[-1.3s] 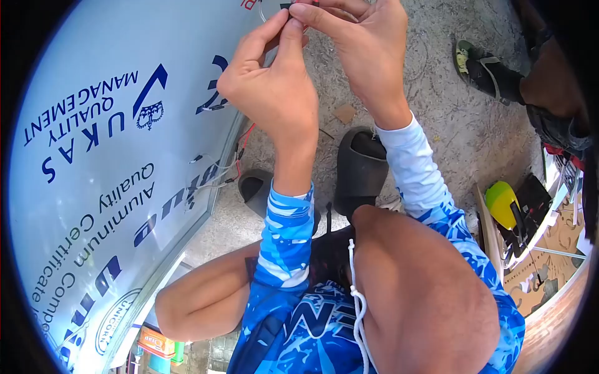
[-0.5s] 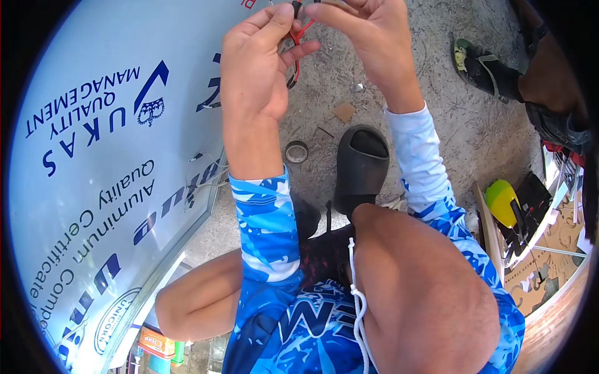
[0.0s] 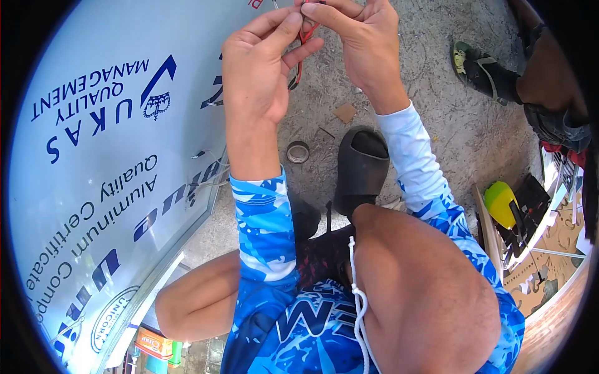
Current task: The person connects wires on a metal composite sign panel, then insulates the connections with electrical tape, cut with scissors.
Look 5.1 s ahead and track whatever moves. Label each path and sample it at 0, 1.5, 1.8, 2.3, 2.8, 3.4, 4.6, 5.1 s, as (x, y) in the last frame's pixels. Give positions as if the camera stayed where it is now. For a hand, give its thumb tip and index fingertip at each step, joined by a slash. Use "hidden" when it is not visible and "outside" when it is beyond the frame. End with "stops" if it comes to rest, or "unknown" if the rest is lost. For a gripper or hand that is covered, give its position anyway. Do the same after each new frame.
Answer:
roll of black electrical tape: (298, 152) (298, 152) (298, 152) (298, 154) (355, 65) hidden hidden hidden
red and black cable with spliced white leads: (304, 28) outside stops
left hand: (293, 12)/(305, 10) (392, 344)/(393, 303) (208, 325)/(205, 307) (296, 169)/(296, 158) (339, 121)/(360, 82) unknown
right hand: (311, 2)/outside (534, 321)/(501, 238) outside (403, 119)/(384, 77) (458, 92)/(423, 21) unknown

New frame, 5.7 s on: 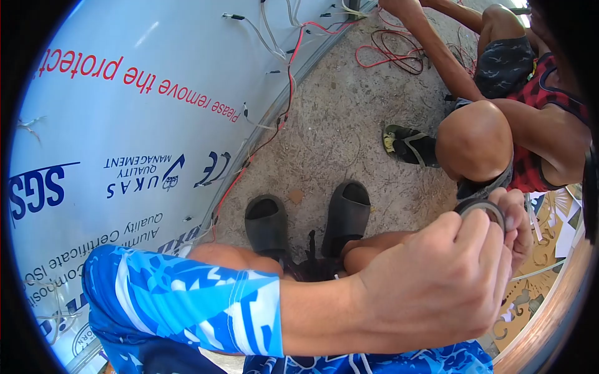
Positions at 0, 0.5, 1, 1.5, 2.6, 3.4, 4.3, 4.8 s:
roll of black electrical tape: (482, 220) (480, 191) (492, 212) (467, 214) (502, 213) (538, 213) (524, 238) (462, 268)
left hand: (481, 273)/(478, 241) (490, 224)/(513, 208) (478, 261)/(505, 230) (465, 260)/(483, 232) (497, 287)/(507, 250) (518, 271)/(522, 239) (503, 292)/(518, 262) (444, 288)/(460, 282)
right hand: (508, 231)/(495, 226) (509, 245)/(535, 193) (521, 251)/(531, 234) (522, 217)/(521, 216) (539, 259)/(535, 227) (550, 242)/(547, 225) (549, 240)/(549, 237) (466, 284)/(472, 292)

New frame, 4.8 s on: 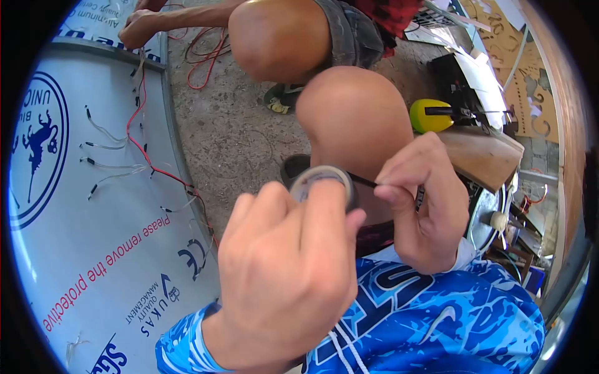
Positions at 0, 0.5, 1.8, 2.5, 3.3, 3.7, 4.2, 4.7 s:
roll of black electrical tape: (323, 190) (298, 210) (234, 226) (201, 261) (192, 237) (195, 248) (205, 251) (235, 263)
scissors with cream handles: hidden hidden hidden hidden hidden hidden (358, 164) (352, 181)
left hand: (338, 220)/(338, 205) (313, 217)/(281, 221) (248, 222)/(237, 222) (211, 259)/(204, 256) (219, 245)/(212, 234) (220, 252)/(213, 242) (231, 264)/(219, 255) (268, 266)/(255, 247)
right hand: (375, 185)/(393, 186) (378, 156)/(389, 151) (386, 126)/(371, 122) (350, 204)/(357, 191) (354, 195)/(357, 186) (358, 184)/(365, 187) (362, 184)/(370, 181) (377, 160)/(373, 161)

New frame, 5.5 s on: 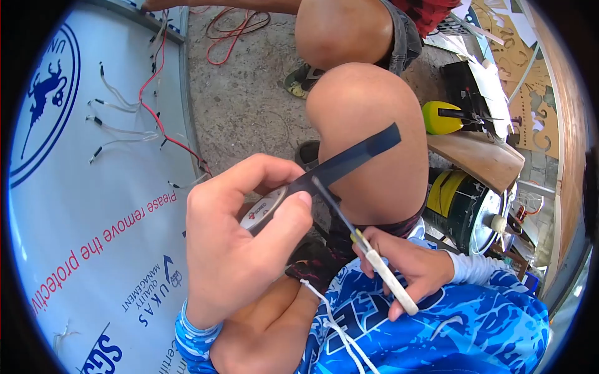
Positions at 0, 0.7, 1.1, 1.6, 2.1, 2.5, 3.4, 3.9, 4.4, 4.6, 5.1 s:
roll of black electrical tape: (267, 210) (338, 204) (317, 217) hidden (537, 82) (516, 121) (406, 233) (337, 192) (323, 217) (328, 219) (331, 209)
scissors with cream handles: (360, 241) (358, 233) (349, 235) (464, 44) (405, 33) (427, 40) (428, 33) (511, 195) (384, 208) (382, 204) (375, 199)
left hand: (299, 198)/(300, 182) (313, 200)/(310, 186) (285, 206)/(293, 193) (392, 174)/(379, 102) (439, 140)/(408, 98) (432, 119)/(414, 149) (331, 176)/(325, 129) (341, 150)/(341, 132) (340, 157)/(339, 137) (346, 159)/(340, 138) (327, 158)/(330, 137)
right hand: (393, 330)/(366, 270) (372, 322)/(359, 255) (365, 316)/(362, 261) (450, 110)/(449, 91) (417, 107)/(430, 86) (437, 117)/(458, 96) (435, 107)/(454, 98) (446, 307)/(459, 239) (377, 294)/(394, 242) (374, 287)/(391, 238) (371, 269)/(390, 235)

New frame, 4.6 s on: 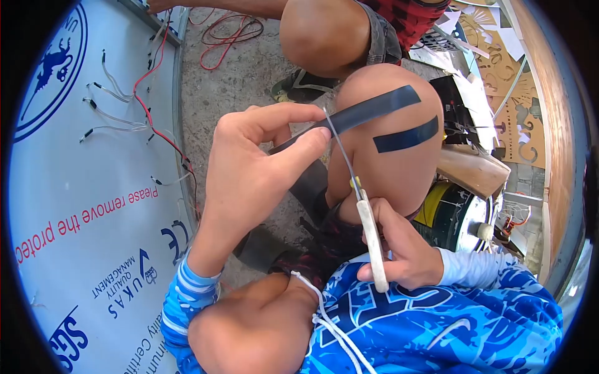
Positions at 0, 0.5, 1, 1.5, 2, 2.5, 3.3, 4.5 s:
roll of black electrical tape: (285, 147) (278, 151) (233, 194) hidden hidden hidden (237, 186) (237, 186)
scissors with cream handles: (359, 194) (352, 191) (557, 175) hidden hidden hidden hidden hidden
strip of black tape: hidden (394, 106) (394, 106) (394, 106) (373, 124) (240, 126) (150, 142) (161, 159)
left hand: (319, 138)/(315, 122) (301, 141)/(306, 123) (236, 192)/(232, 179) (254, 169)/(243, 164) (344, 117)/(341, 135) outside (150, 154)/(150, 154) (171, 157)/(151, 173)
right hand: (353, 279)/(370, 233) (349, 264)/(369, 228) (501, 277)/(506, 188) (350, 177)/(353, 172) (339, 121)/(340, 116) (238, 114)/(234, 110) (161, 132)/(153, 131) (174, 160)/(170, 154)

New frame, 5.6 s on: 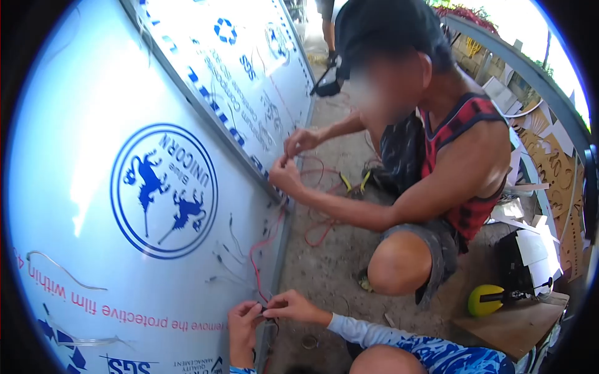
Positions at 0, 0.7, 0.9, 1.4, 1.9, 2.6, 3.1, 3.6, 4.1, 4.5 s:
strip of black tape: (261, 309) (240, 303) (240, 303) (225, 302) (242, 299) (248, 301) (253, 300) (255, 301) (258, 297) (263, 297)
red and black cable with spliced white leads: (259, 288) (255, 285) (257, 287) (255, 297) (262, 296) (262, 302) stops
left hand: (258, 305)/(257, 303) (231, 300)/(243, 306) (229, 301)/(242, 305) (217, 301)/(230, 302) (231, 300)/(246, 296) (240, 300)/(254, 297) (242, 301)/(257, 296) (244, 302)/(258, 299) (245, 300)/(264, 297) (250, 299)/(270, 296)
right hand: (267, 313)/(266, 312) (258, 289)/(263, 282) (262, 289)/(265, 281) (259, 289)/(256, 292) (269, 288)/(264, 291) (266, 293)/(262, 292) (266, 296)/(261, 292) (265, 295)/(261, 291) (269, 292)/(265, 289) (274, 291)/(276, 285)

